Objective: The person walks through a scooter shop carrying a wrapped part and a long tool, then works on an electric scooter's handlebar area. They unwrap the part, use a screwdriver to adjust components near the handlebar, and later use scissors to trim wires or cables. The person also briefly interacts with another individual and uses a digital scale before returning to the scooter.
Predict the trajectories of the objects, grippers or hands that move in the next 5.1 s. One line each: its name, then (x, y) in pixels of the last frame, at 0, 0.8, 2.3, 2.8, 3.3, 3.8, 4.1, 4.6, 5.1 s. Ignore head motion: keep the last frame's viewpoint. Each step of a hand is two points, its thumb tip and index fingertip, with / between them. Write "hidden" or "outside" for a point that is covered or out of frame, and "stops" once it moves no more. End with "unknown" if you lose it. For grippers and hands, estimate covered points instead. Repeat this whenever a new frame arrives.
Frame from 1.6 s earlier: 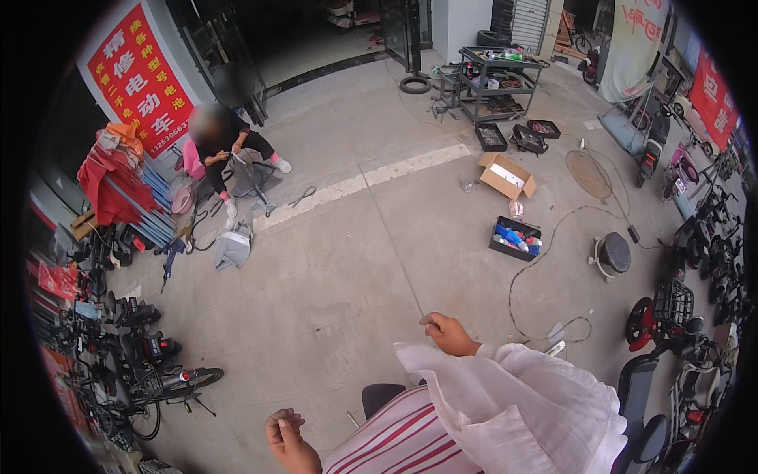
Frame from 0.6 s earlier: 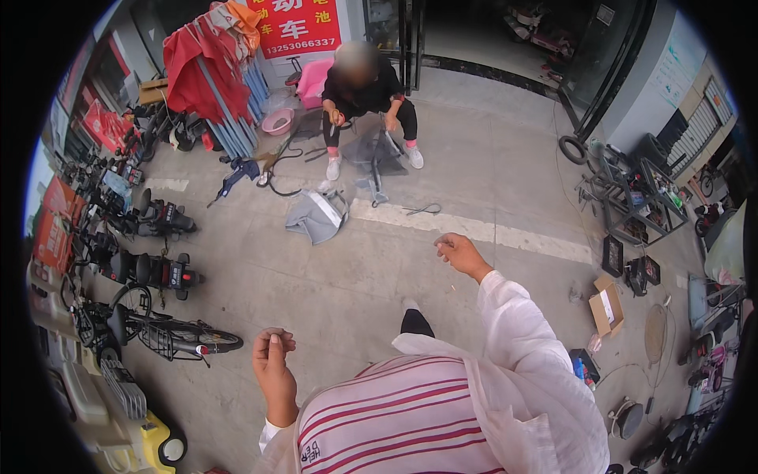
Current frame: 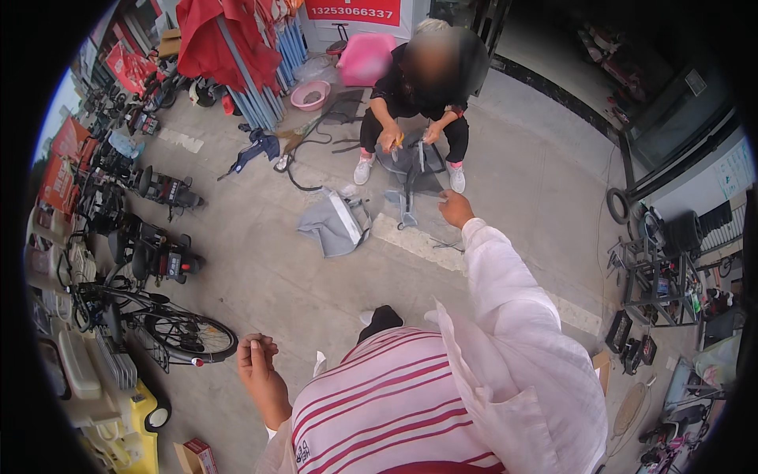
scissors with orange and red handles: (394, 146) (400, 135) outside outside outside outside outside outside outside
left hand: (253, 343)/(259, 339) (306, 228)/(311, 230) outside outside outside outside outside outside outside
right hand: (442, 204)/(442, 195) (413, 152)/(400, 142) outside outside outside outside outside outside outside

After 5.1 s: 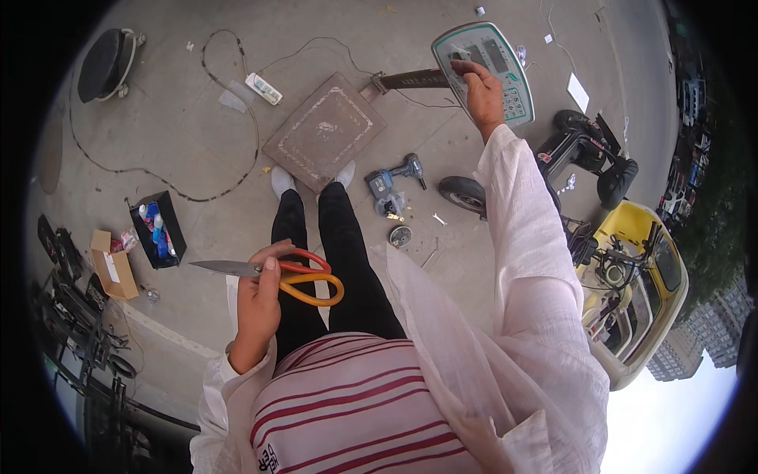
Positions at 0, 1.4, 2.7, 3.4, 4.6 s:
scissors with orange and red handles: (270, 273) (241, 268) (132, 328) (239, 281) (604, 275)
left hand: (269, 258)/(287, 247) (233, 257)/(254, 248) (110, 321)/(139, 292) (211, 258)/(275, 219) (643, 253)/(633, 246)
right hand: (468, 74)/(455, 62) (543, 111)/(521, 109) (505, 221)/(481, 210) (468, 286)/(460, 281) (611, 270)/(601, 270)

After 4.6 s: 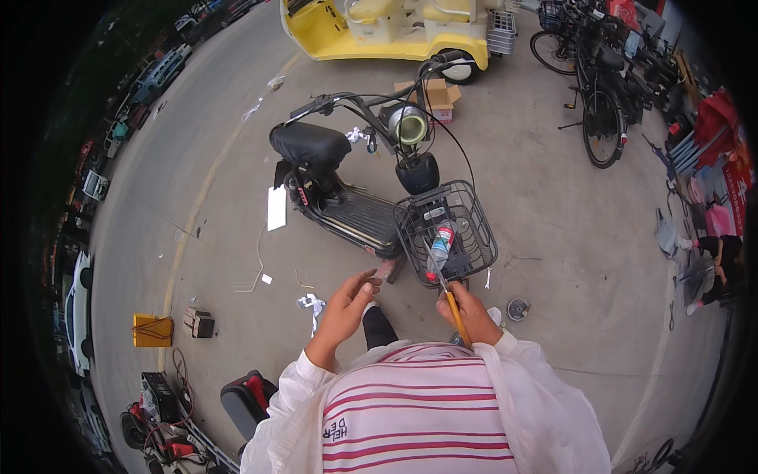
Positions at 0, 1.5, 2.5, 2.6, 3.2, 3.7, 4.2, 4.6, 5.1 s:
scissors with orange and red handles: (448, 293) (401, 180) (402, 165) (403, 164) (405, 169) (388, 188) (391, 179) stops
left hand: (369, 285)/(374, 271) (402, 156)/(403, 158) (402, 152)/(401, 149) (400, 144)/(396, 142) (390, 152)/(396, 155) (386, 152)/(393, 156) stops
right hand: (435, 305)/(445, 297) (415, 173)/(387, 187) (416, 152)/(392, 164) (417, 152)/(393, 164) (409, 158)/(391, 186) (380, 180)/(386, 203) (379, 170)/(390, 194) (372, 164)/(388, 187) (375, 161)/(391, 191)

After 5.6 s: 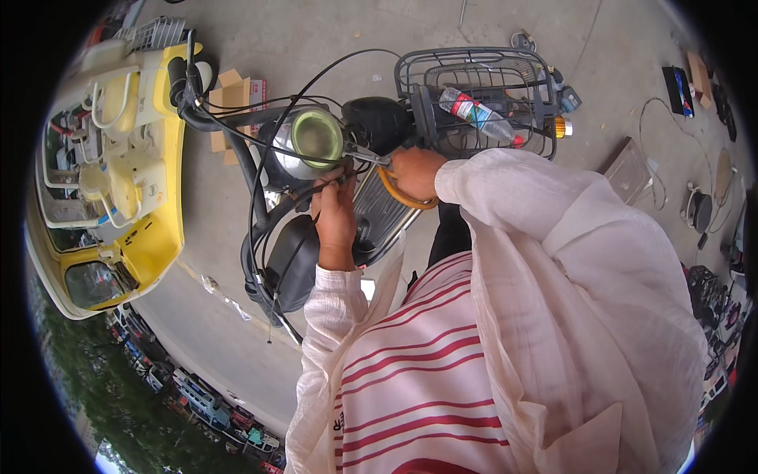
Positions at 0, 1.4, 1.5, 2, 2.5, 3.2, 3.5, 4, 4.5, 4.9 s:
scissors with orange and red handles: (386, 165) (391, 149) (398, 142) (433, 166) (446, 170) (484, 141) (493, 109) (486, 114) stops
black brake cable with bare wire end: (317, 216) (317, 216) (317, 216) (317, 216) (317, 216) (317, 216) (317, 216) (317, 216) (340, 213) (341, 227)
black electrical wire bundle: (326, 184) (323, 185) (324, 184) (333, 174) (334, 168) (319, 173) (319, 173) (319, 173) (337, 164) (343, 166)
left hand: (332, 183)/(337, 165) (331, 178)/(336, 165) (331, 177)/(336, 165) (356, 164)/(350, 154) (363, 162)/(365, 164) (349, 236)/(354, 241) (347, 258)/(346, 258) (346, 246)/(334, 230) (359, 173)/(353, 159) (364, 177)/(359, 168)
right hand: (401, 182)/(407, 173) (404, 152)/(412, 148) (407, 148)/(419, 140) (420, 181)/(440, 186) (431, 182)/(445, 189) (491, 153)/(505, 139) (504, 130)/(511, 113) (421, 146)/(414, 130) (372, 170)/(370, 160) (373, 177)/(362, 165)

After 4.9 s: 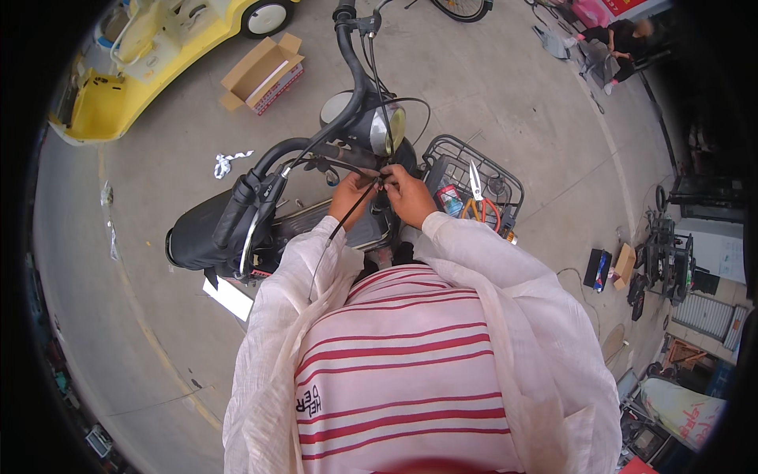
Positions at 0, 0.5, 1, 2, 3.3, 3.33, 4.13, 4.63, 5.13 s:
black brake cable with bare wire end: (362, 197) (435, 160) (431, 176) (381, 182) (348, 173) (348, 173) (352, 176) (353, 191) (355, 199)
black electrical wire bundle: (354, 169) (373, 164) (369, 165) (356, 165) (346, 168) (346, 168) (350, 171) (350, 173) (348, 183)
left hand: (379, 184)/(379, 176) (398, 185)/(395, 176) (392, 183)/(387, 169) (386, 177)/(389, 167) (379, 176)/(377, 169) (378, 178)/(377, 170) (382, 178)/(380, 171) (374, 177)/(373, 166) (364, 189)/(367, 178)
right hand: (388, 187)/(387, 174) (426, 157)/(415, 161) (439, 167)/(425, 170) (390, 177)/(393, 169) (381, 183)/(383, 169) (381, 183)/(383, 169) (381, 183)/(383, 166) (384, 176)/(379, 166) (379, 186)/(375, 179)

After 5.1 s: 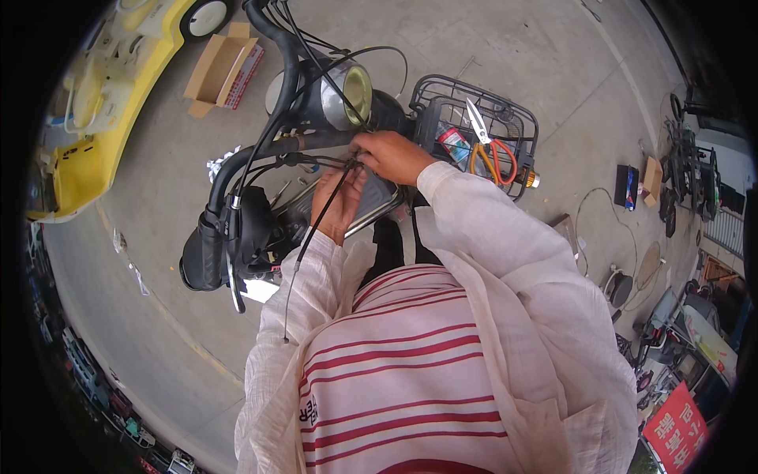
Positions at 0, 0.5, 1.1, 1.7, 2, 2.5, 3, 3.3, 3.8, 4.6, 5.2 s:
black brake cable with bare wire end: (341, 180) (350, 189) (345, 185) (353, 186) (359, 186) (373, 182) (344, 138) (311, 140) (400, 176) (424, 162) (432, 174)
black electrical wire bundle: (332, 161) (333, 163) (334, 160) (330, 163) (328, 170) (334, 158) (325, 169) (322, 166) (330, 165) (345, 151) (340, 159)
left hand: (347, 167)/(347, 154) (353, 168)/(358, 159) (345, 163)/(350, 160) (346, 169)/(350, 165) (331, 179)/(335, 176) (349, 169)/(353, 168) (343, 175)/(345, 175) (339, 174)/(343, 171) (345, 168)/(350, 169) (356, 143)/(360, 136) (369, 127)/(370, 132)
right hand: (363, 160)/(357, 152) (369, 167)/(363, 155) (366, 166)/(356, 157) (357, 160)/(346, 155) (366, 176)/(354, 162) (371, 170)/(367, 151) (356, 168)/(347, 146) (333, 169)/(318, 148) (396, 175)/(385, 166) (415, 160)/(404, 158) (420, 176)/(413, 170)

